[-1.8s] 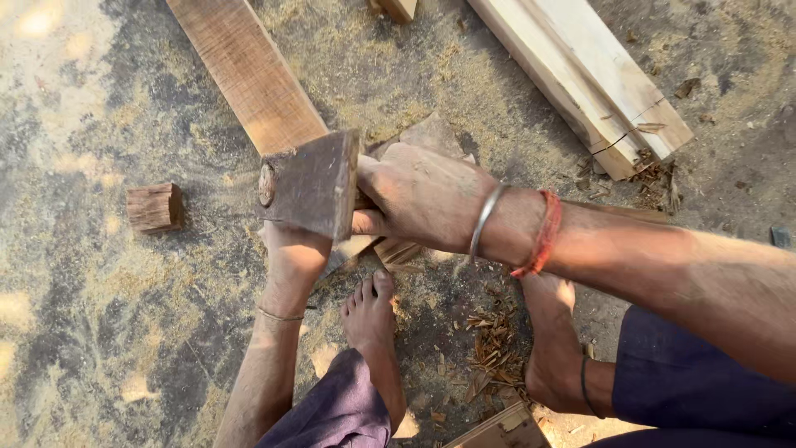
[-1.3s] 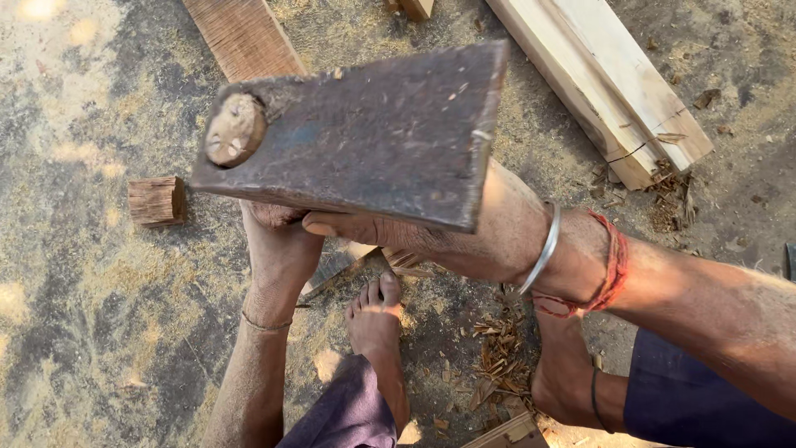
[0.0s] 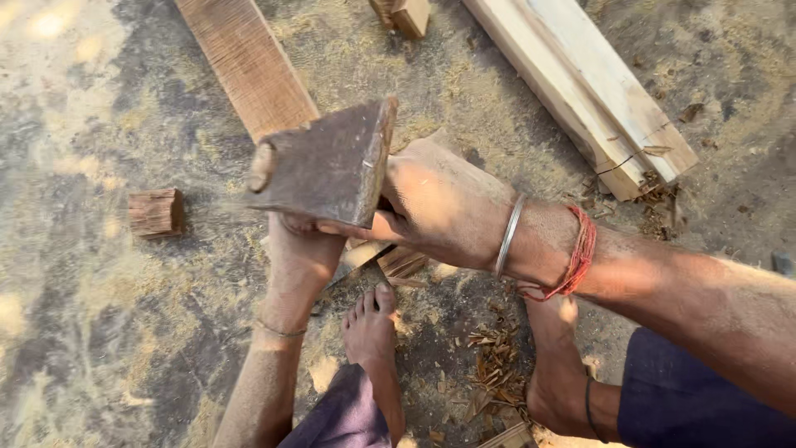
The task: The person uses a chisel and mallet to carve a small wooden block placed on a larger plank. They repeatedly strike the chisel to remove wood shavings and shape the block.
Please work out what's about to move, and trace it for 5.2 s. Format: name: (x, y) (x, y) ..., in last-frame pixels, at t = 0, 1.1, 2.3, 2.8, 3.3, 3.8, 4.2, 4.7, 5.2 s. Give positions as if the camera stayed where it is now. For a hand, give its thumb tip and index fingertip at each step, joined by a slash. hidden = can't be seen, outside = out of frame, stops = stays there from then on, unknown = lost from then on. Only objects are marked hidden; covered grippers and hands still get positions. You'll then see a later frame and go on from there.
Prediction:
iron adze hammer with wooden handle: (323, 168) (335, 193) (333, 157) (311, 185) (327, 163) (315, 188) (322, 190) (334, 196) (341, 193)
left hand: (343, 216)/(351, 215) (338, 226)/(335, 219) (347, 208)/(342, 197) (299, 198)/(312, 189) (320, 228)/(318, 218) (304, 199)/(316, 187) (287, 205)/(308, 196) (318, 207)/(327, 192) (357, 229)/(341, 205)
right hand: (353, 222)/(378, 207) (347, 243)/(344, 219) (326, 221)/(342, 192) (344, 238)/(371, 212) (356, 239)/(328, 214) (322, 230)/(350, 200) (337, 239)/(369, 222) (356, 249)/(376, 217) (370, 244)/(386, 217)

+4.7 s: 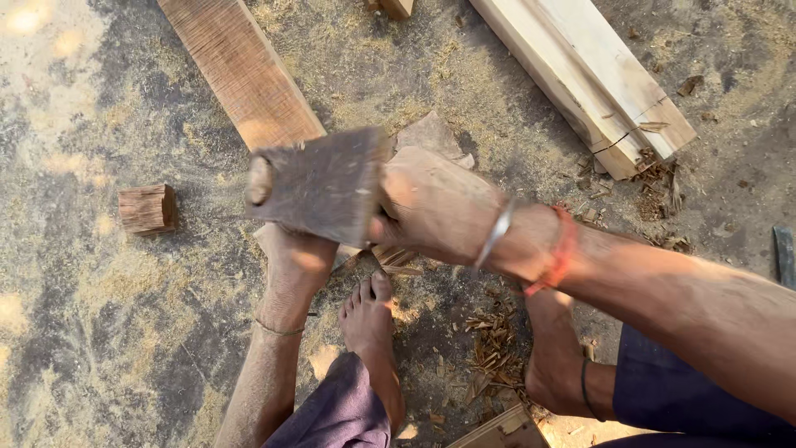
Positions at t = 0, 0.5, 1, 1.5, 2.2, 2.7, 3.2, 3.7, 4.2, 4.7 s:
iron adze hammer with wooden handle: (318, 184) (326, 181) (307, 177) (321, 198) (506, 155) (564, 70) (567, 61) stops
wooden-handled chisel: hidden hidden hidden hidden (220, 226) (181, 192) (304, 68) (211, 113) (210, 158) (224, 163)
left hand: (308, 196)/(317, 180) (349, 217)/(331, 193) (339, 217)/(330, 200) (330, 211)/(321, 200) (245, 194)/(237, 201) (229, 155)/(234, 163) (351, 100)/(297, 35) (248, 100)/(262, 104) (245, 133)/(252, 137) (259, 141)/(263, 144)
right hand: (342, 238)/(363, 205) (357, 232)/(373, 204) (345, 237)/(361, 203) (309, 238)/(332, 200) (399, 189)/(411, 178) (474, 86)/(491, 101) (513, 36)/(541, 82) (516, 38)/(541, 84) (509, 42)/(539, 97) (518, 44)/(548, 104)

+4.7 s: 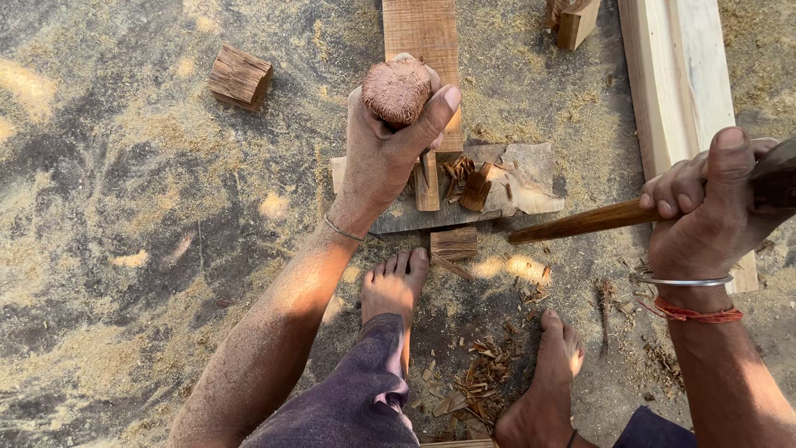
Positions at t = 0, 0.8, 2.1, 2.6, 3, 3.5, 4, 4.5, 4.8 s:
iron adze hammer with wooden handle: (749, 187) (750, 191) (578, 68) (685, 270) (697, 266) (721, 265) (704, 280) (628, 126) (678, 144)
wooden-handled chisel: (399, 97) (390, 96) (493, 106) (533, 89) (559, 86) (548, 95) (542, 104) (470, 133) (377, 116)
left hand: (450, 98)/(440, 101) (442, 95)/(434, 97) (537, 141)/(530, 103) (550, 133)/(544, 116) (564, 131)/(566, 113) (549, 137)/(544, 123) (539, 145)/(536, 130) (482, 155)/(474, 119) (416, 129)/(405, 109)
right hand: (718, 148)/(698, 211) (722, 145)/(702, 200) (553, 135)/(572, 152) (690, 99)/(702, 179) (740, 109)/(727, 182) (763, 129)/(740, 186) (736, 122)/(726, 191) (578, 188)/(591, 214) (614, 186)/(601, 195)

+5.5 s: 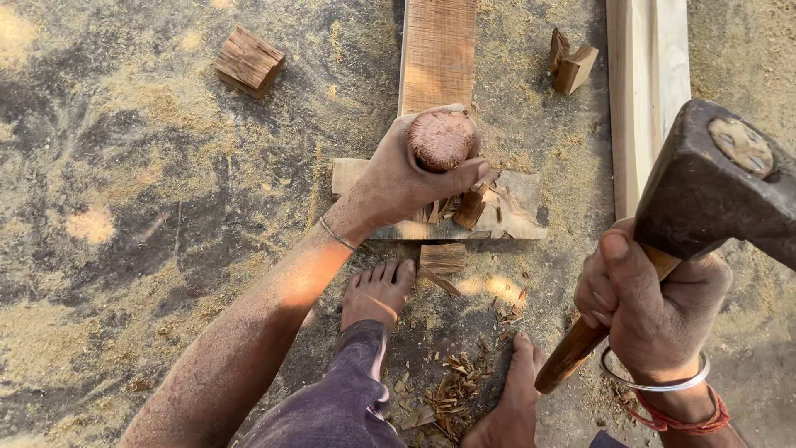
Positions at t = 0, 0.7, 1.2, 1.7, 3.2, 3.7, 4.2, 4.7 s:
iron adze hammer with wooden handle: (703, 199) (705, 197) (673, 177) (723, 128) (706, 184) (604, 338) (592, 315) (713, 198)
wooden-handled chisel: (442, 142) (435, 146) (477, 175) (530, 165) (496, 172) (512, 187) (511, 190) (416, 145)
left hand: (485, 175)/(474, 150) (483, 177)/(477, 162) (504, 216)/(504, 177) (533, 201)/(546, 150) (511, 211)/(516, 160) (521, 226)/(533, 157) (529, 231)/(529, 175) (463, 166)/(454, 149)
right hand: (616, 238)/(600, 247) (615, 246)/(599, 247) (585, 243)/(586, 250) (618, 220)/(639, 258) (663, 249)/(652, 270) (632, 228)/(629, 273) (683, 265)/(672, 301) (641, 248)/(638, 281)

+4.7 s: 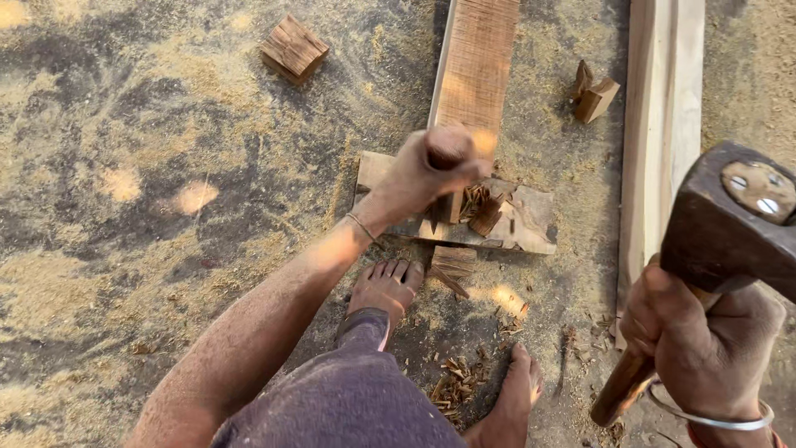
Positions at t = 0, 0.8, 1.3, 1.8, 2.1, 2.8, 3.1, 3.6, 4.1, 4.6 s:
iron adze hammer with wooden handle: (728, 230) (623, 356) (633, 338) (623, 317) (714, 161) (646, 364) (611, 169) (627, 155) (628, 164) (614, 170)
wooden-handled chisel: (446, 152) (545, 155) (567, 161) (567, 165) (493, 161) (541, 153) (516, 161) (537, 161) (542, 168) (525, 167)
left hand: (490, 177)/(480, 161) (557, 197)/(569, 128) (573, 203)/(586, 144) (568, 201)/(584, 160) (507, 190)/(507, 149) (552, 194)/(562, 126) (543, 196)/(558, 141) (552, 204)/(567, 157) (560, 211)/(566, 181) (546, 204)/(552, 183)
right hand: (656, 269)/(648, 301) (672, 239)/(662, 300) (627, 227)/(639, 270) (669, 244)/(663, 273) (676, 211)/(669, 262) (702, 229)/(692, 280) (608, 244)/(619, 279) (614, 229)/(627, 267) (607, 236)/(615, 265) (596, 242)/(601, 265)

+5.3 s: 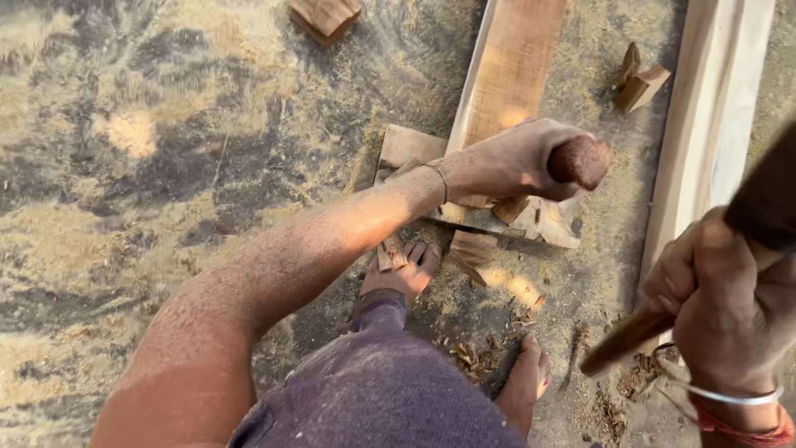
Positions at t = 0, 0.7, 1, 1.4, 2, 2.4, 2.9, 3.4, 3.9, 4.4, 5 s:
iron adze hammer with wooden handle: (761, 205) (722, 335) (727, 327) (743, 294) (741, 290) (747, 293) (736, 265) (679, 166) (682, 165) (736, 258) (650, 174)
wooden-handled chisel: (577, 162) (526, 187) (390, 138) (491, 130) (541, 115) (543, 118) (554, 135) (554, 147) (522, 96) (576, 143) (550, 162)
left hand: (581, 203)/(599, 152) (544, 199)/(540, 168) (449, 132)/(435, 138) (531, 154)/(522, 118) (580, 152)/(568, 122) (588, 154)/(575, 120) (592, 178)/(587, 123) (580, 183)/(594, 128) (556, 131)/(539, 102) (601, 192)/(604, 140) (582, 212)/(600, 157)
right hand: (703, 220)/(674, 270) (631, 281)/(626, 296) (631, 272)/(630, 291) (656, 253)/(652, 280) (663, 252)/(658, 270) (656, 249)/(651, 273) (634, 233)/(636, 248) (615, 213)/(617, 227) (638, 208)/(624, 242) (742, 251)/(675, 266) (581, 211)/(618, 231)

